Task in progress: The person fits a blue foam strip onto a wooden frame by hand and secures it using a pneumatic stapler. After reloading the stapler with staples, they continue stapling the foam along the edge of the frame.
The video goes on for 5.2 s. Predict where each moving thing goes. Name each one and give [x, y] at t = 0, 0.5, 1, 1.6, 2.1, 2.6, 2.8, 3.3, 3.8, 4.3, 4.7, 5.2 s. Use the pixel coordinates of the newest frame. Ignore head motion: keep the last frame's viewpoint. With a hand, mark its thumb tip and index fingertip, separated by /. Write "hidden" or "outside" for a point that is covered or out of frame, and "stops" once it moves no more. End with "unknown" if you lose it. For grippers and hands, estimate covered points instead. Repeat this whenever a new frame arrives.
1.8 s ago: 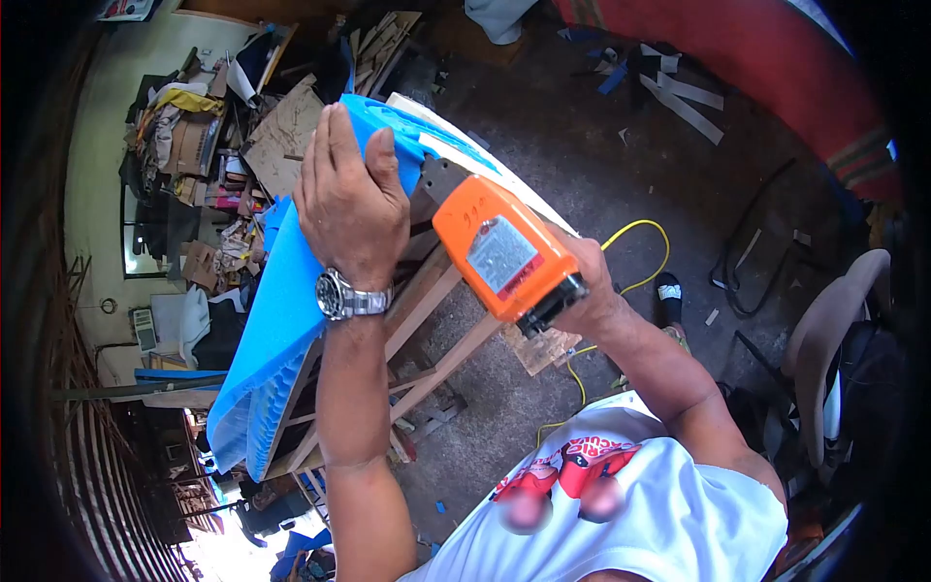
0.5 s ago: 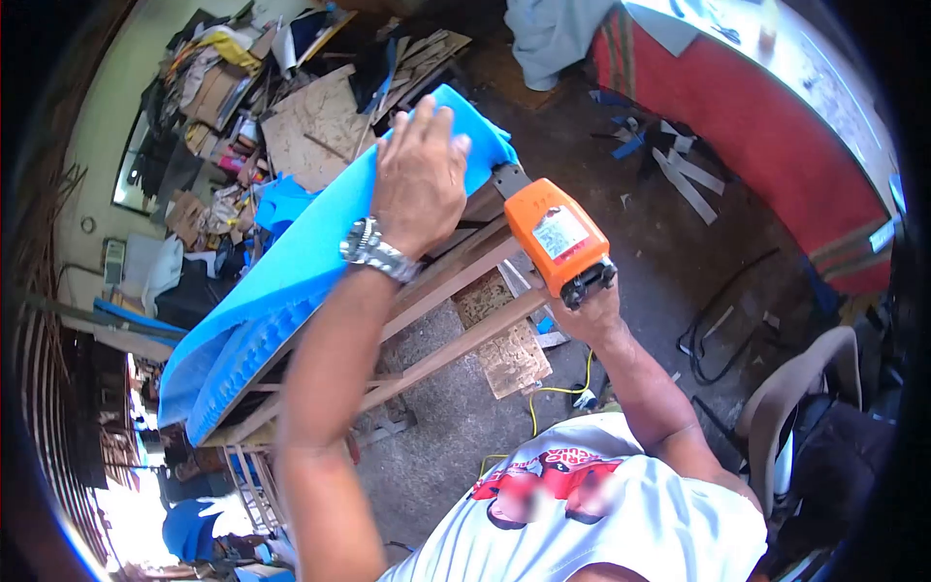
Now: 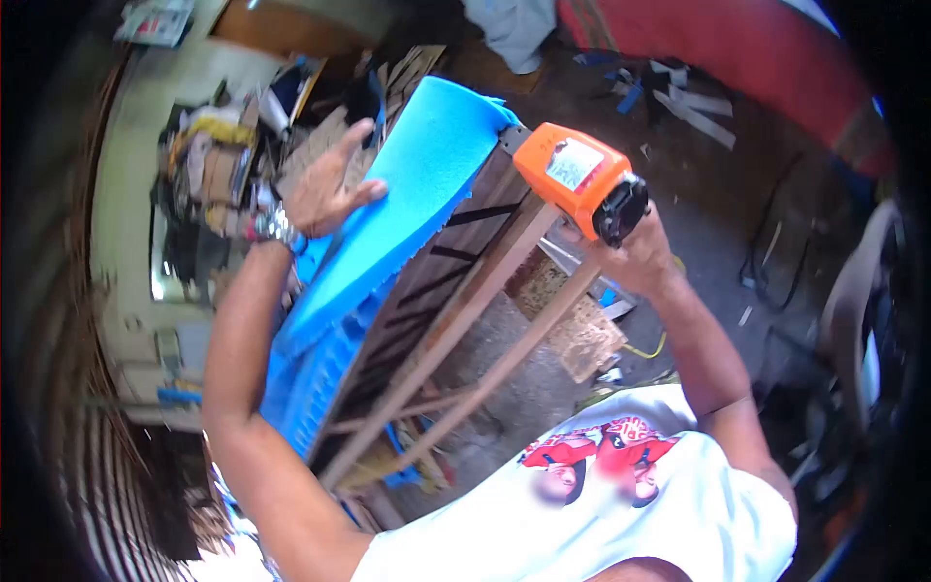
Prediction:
orange pneumatic stapler: [575, 175] [576, 175] [611, 216] [568, 200] [556, 214] [548, 231] [551, 235] [530, 253] [519, 265] [529, 287] [494, 297] [546, 333]
blue foam strip: [364, 247] [404, 264] [400, 300] [390, 302] [385, 311] [385, 318] [390, 308] [384, 301] [381, 304] [372, 313] [376, 305] [362, 343]
left hand: [386, 191]/[365, 121] [416, 224]/[421, 143] [459, 216]/[475, 177] [447, 212]/[471, 183] [449, 215]/[467, 193] [454, 219]/[460, 205] [441, 207]/[444, 169] [436, 217]/[415, 133] [436, 225]/[415, 133] [415, 238]/[405, 142] [417, 244]/[403, 144] [418, 275]/[375, 192]
right hand: [568, 234]/[571, 198] [555, 239]/[567, 208] [570, 260]/[589, 231] [566, 247]/[574, 222] [557, 261]/[561, 236] [546, 278]/[553, 255] [542, 281]/[552, 257] [529, 294]/[539, 268] [520, 305]/[527, 274] [523, 323]/[529, 297] [506, 328]/[516, 291] [530, 362]/[541, 343]

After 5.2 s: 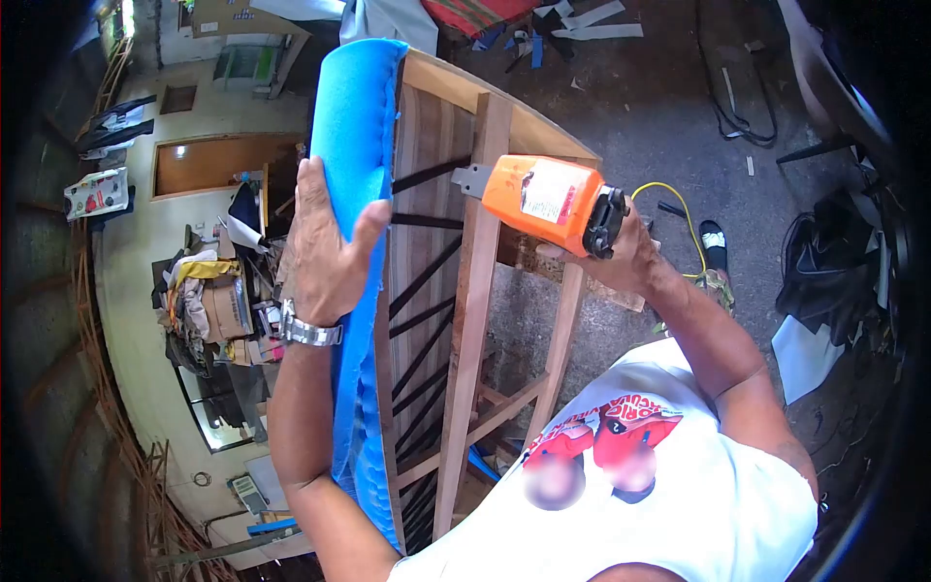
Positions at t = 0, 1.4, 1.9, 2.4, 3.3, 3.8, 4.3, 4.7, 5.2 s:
orange pneumatic stapler: [545, 202] [466, 189] [478, 204] [470, 217] [539, 223] [483, 237] [482, 235] [468, 228] [474, 248]
blue foam strip: [358, 317] [310, 258] [310, 290] [308, 295] [349, 279] [307, 391] [315, 390] stops
left hand: [378, 207]/[308, 158] [367, 260]/[373, 201] [386, 248]/[379, 215] [382, 255]/[375, 236] [313, 247]/[292, 221] [369, 269]/[297, 243] stops
right hand: [550, 245]/[548, 216] [493, 221]/[481, 190] [505, 243]/[490, 204] [498, 257]/[481, 216] [548, 279]/[534, 235] [505, 275]/[487, 247] [502, 286]/[488, 253] [484, 280]/[474, 249] [495, 295]/[483, 270]

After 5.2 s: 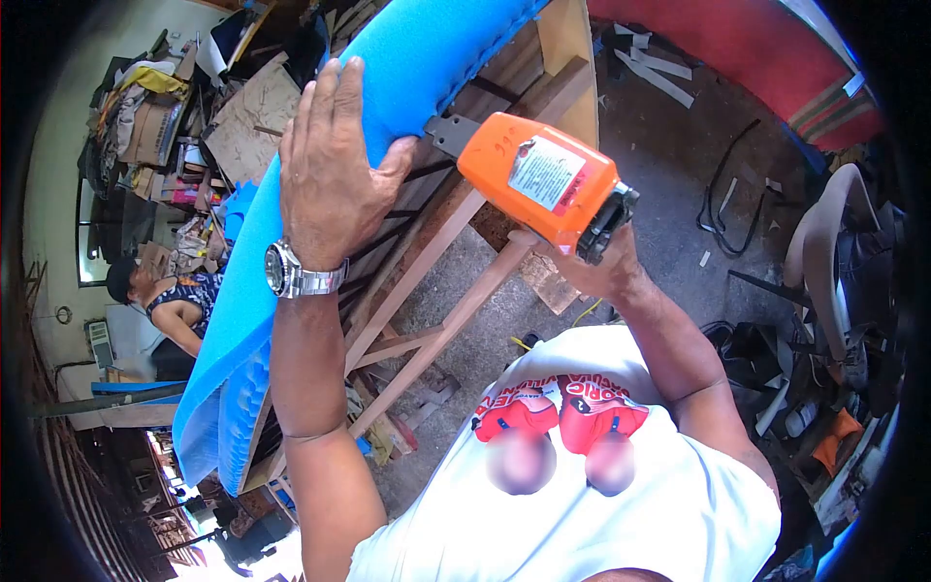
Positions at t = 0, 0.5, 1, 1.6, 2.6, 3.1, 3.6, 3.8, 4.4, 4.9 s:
orange pneumatic stapler: [538, 178] [528, 194] [515, 197] [540, 300] [505, 388] [486, 436] [470, 428] [442, 424] [351, 463] [329, 455]
blue foam strip: [258, 240] [251, 256] [256, 255] [221, 325] [212, 344] [193, 345] [252, 416] [260, 421] [256, 399] [255, 393]
left hand: [405, 138]/[353, 57] [397, 157]/[357, 63] [397, 156]/[359, 62] [205, 399]/[181, 357] [181, 373]/[192, 363] [206, 360]/[216, 331] [241, 428]/[241, 395] [250, 432]/[255, 403] [262, 422]/[269, 412] [256, 416]/[266, 413]
right hand: [529, 233]/[535, 203] [521, 251]/[526, 220] [514, 256]/[517, 216] [519, 330]/[528, 320] [491, 408]/[497, 395] [468, 445]/[481, 437] [453, 440]/[465, 430] [425, 439]/[436, 429] [346, 458]/[345, 439] [329, 463]/[327, 435]

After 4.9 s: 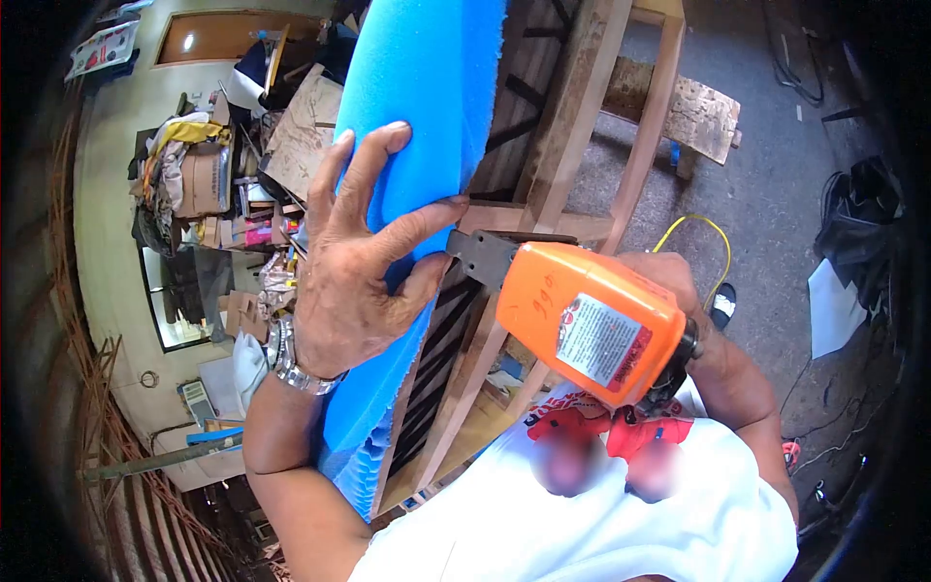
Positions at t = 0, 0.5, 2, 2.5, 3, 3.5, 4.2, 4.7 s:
orange pneumatic stapler: [589, 322] [578, 311] [546, 331] [594, 318] [632, 267] [673, 196] [627, 130] [624, 152]
blue foam strip: [422, 178] [417, 178] [409, 234] [418, 232] [422, 188] [431, 178] [424, 179] [414, 205]
left hand: [419, 264]/[454, 212] [436, 286]/[454, 210] [426, 288]/[392, 148] [466, 311]/[395, 134] [424, 60]/outside [491, 94]/[518, 29] [469, 97]/[510, 21] [475, 119]/[514, 20]
right hand: [590, 342]/[577, 276] [578, 351]/[568, 276] [556, 374]/[555, 324] [584, 361]/[586, 312] [627, 314]/[640, 257] [650, 258]/[666, 196] [634, 196]/[637, 140] [624, 225]/[633, 162]

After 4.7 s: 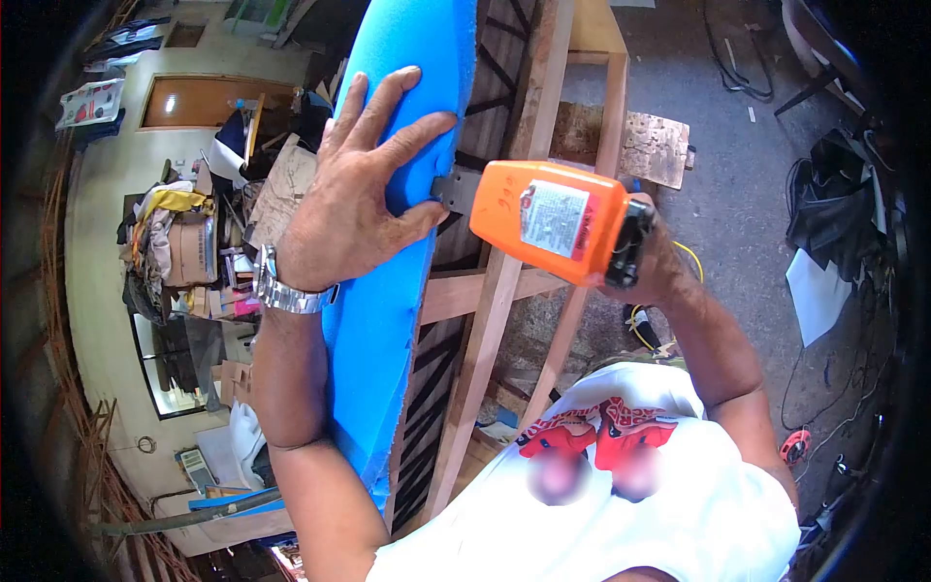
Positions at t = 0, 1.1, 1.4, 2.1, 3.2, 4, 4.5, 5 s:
orange pneumatic stapler: [550, 220] [566, 252] [542, 246] [554, 279] [543, 333] [648, 232] [657, 217] [544, 231]
blue foam strip: [384, 288] [389, 308] [391, 302] [389, 305] [389, 300] [310, 303] [299, 380] [324, 383]
left hand: [426, 210]/[446, 122] [424, 146]/[438, 118] [426, 142]/[439, 116] [423, 138]/[439, 113] [424, 137]/[435, 111] [407, 288]/[397, 287] [404, 325]/[358, 306] [393, 274]/[301, 244]
right hand: [558, 281]/[558, 227] [558, 314]/[562, 268] [550, 307]/[550, 270] [551, 348]/[554, 296] [558, 362]/[543, 302] [649, 297]/[633, 249] [659, 291]/[641, 241] [572, 312]/[553, 260]

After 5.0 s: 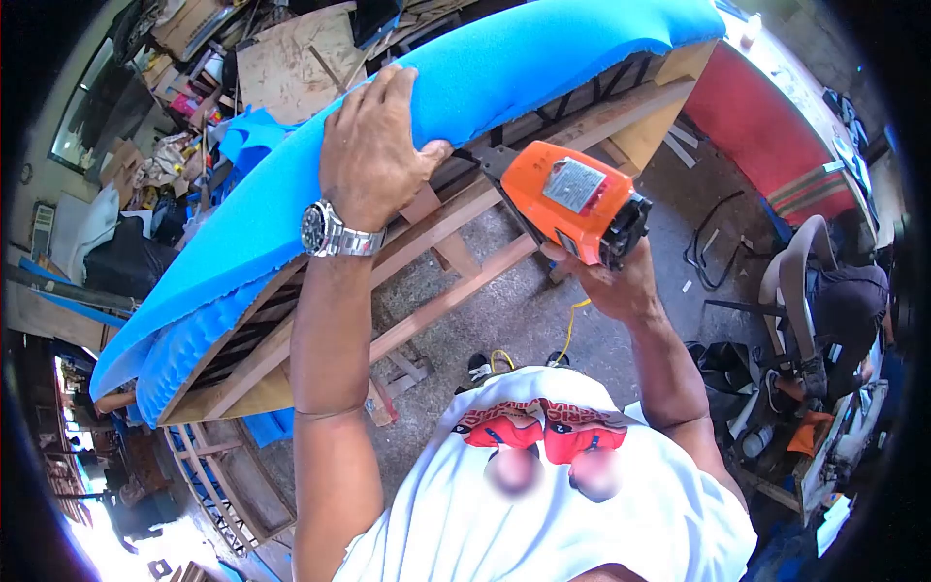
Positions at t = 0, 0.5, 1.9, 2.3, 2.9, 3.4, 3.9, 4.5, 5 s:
orange pneumatic stapler: [570, 199] [628, 255] [704, 157] [687, 168] [674, 176] [676, 133] [655, 144] [654, 139] [651, 132]
blue foam strip: [303, 175] [447, 85] [622, 58] [619, 56] [605, 55] [599, 59] [586, 61] [576, 66] [550, 44]
left hand: [438, 145]/[410, 67] [590, 141]/[555, 74] [636, 49]/[650, 48] [627, 64]/[651, 59] [613, 52]/[647, 53] [611, 56]/[650, 54] [614, 72]/[651, 55] [609, 81]/[654, 56] [610, 104]/[619, 31]
right hand: [548, 257]/[558, 219] [607, 278]/[612, 262] [701, 183]/[703, 163] [676, 170]/[670, 146] [671, 168]/[655, 156] [670, 155]/[676, 119] [654, 160]/[662, 127] [653, 169]/[662, 129] [653, 163]/[656, 141]

